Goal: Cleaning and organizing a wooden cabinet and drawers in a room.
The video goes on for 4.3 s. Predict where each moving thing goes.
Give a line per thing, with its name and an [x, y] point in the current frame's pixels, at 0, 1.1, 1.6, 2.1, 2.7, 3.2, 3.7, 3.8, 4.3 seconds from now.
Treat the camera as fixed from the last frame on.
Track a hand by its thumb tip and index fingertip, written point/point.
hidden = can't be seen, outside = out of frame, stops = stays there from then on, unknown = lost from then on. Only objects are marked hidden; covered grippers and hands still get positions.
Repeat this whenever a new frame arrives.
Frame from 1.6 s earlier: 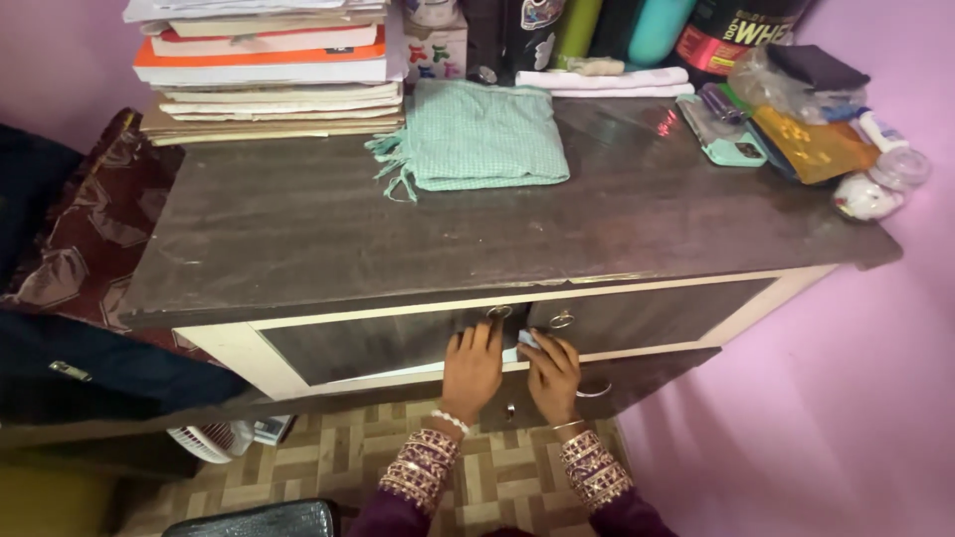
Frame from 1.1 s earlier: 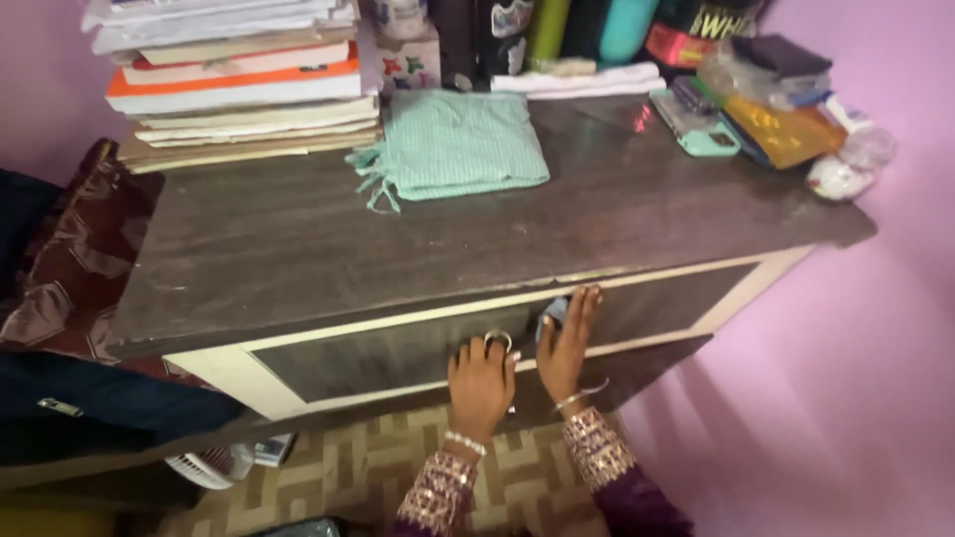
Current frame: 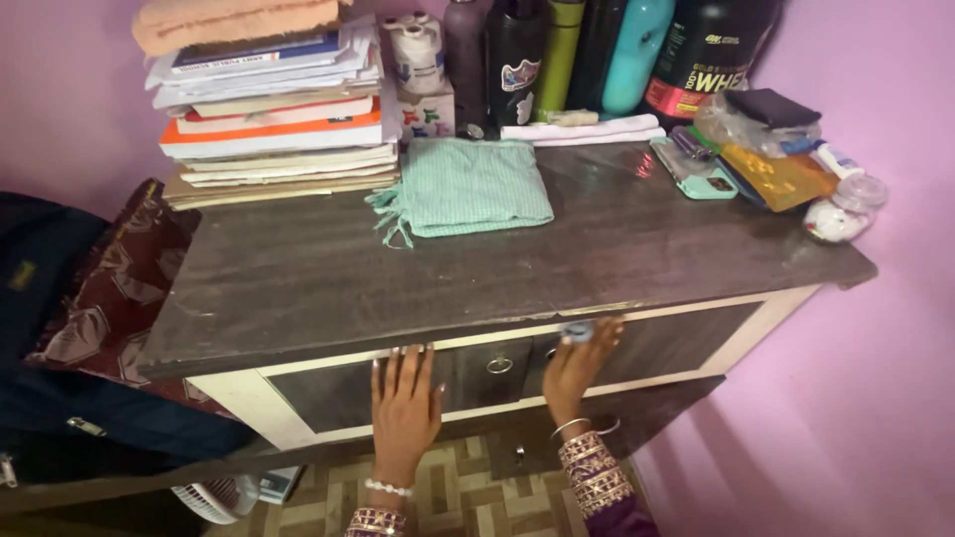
small blue cleaning cloth: [577, 331] [494, 394] [497, 395] [387, 424] [254, 387] [253, 371] [288, 425] [257, 401] [290, 429]
left hand: [439, 380]/[427, 347] [418, 403]/[421, 355] [427, 451]/[420, 404] [371, 428]/[366, 414] [296, 372]/[238, 380] [274, 362]/[209, 374] [282, 409]/[278, 418] [263, 396]/[243, 412] [292, 415]/[289, 419]
right hand: [553, 338]/[593, 316] [517, 400]/[493, 382] [508, 404]/[496, 395] [447, 438]/[436, 424] [464, 363]/[461, 351] [460, 370]/[465, 356] [450, 378]/[452, 360] [452, 380]/[454, 362] [453, 391]/[450, 355]

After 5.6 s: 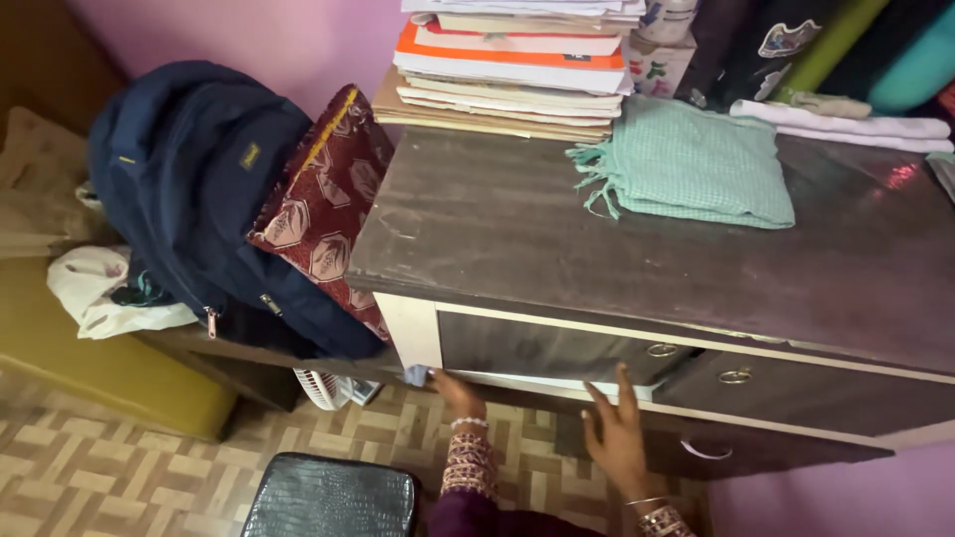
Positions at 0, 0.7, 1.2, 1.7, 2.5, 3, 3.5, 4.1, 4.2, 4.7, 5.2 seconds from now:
small blue cleaning cloth: [418, 376] [508, 397] [579, 399] [542, 392] [695, 424] [700, 426] [907, 386] outside outside [901, 435] [725, 431]
dark wooden cabinet door with ring handle: [555, 349] [555, 349] [555, 349] [555, 349] [555, 349] [558, 359] [566, 356] [594, 358] stops
left hand: [429, 369]/[427, 366] [510, 438]/[507, 413] [513, 453]/[510, 437] [507, 468]/[504, 455] [608, 424]/[609, 403] [679, 384]/[665, 358] [693, 383]/[677, 381] [694, 424]/[695, 383] [708, 440]/[710, 397] [696, 463]/[697, 422] [632, 453]/[651, 418]
right hand: [586, 411]/[587, 380] [513, 405]/[512, 391] [590, 410]/[585, 385] [551, 405]/[551, 384] [696, 426]/[717, 415] [725, 431]/[736, 419] [866, 398]/[900, 386] [915, 381]/outside [875, 380]/[944, 379] [847, 414]/[884, 418] [693, 420]/[733, 423]

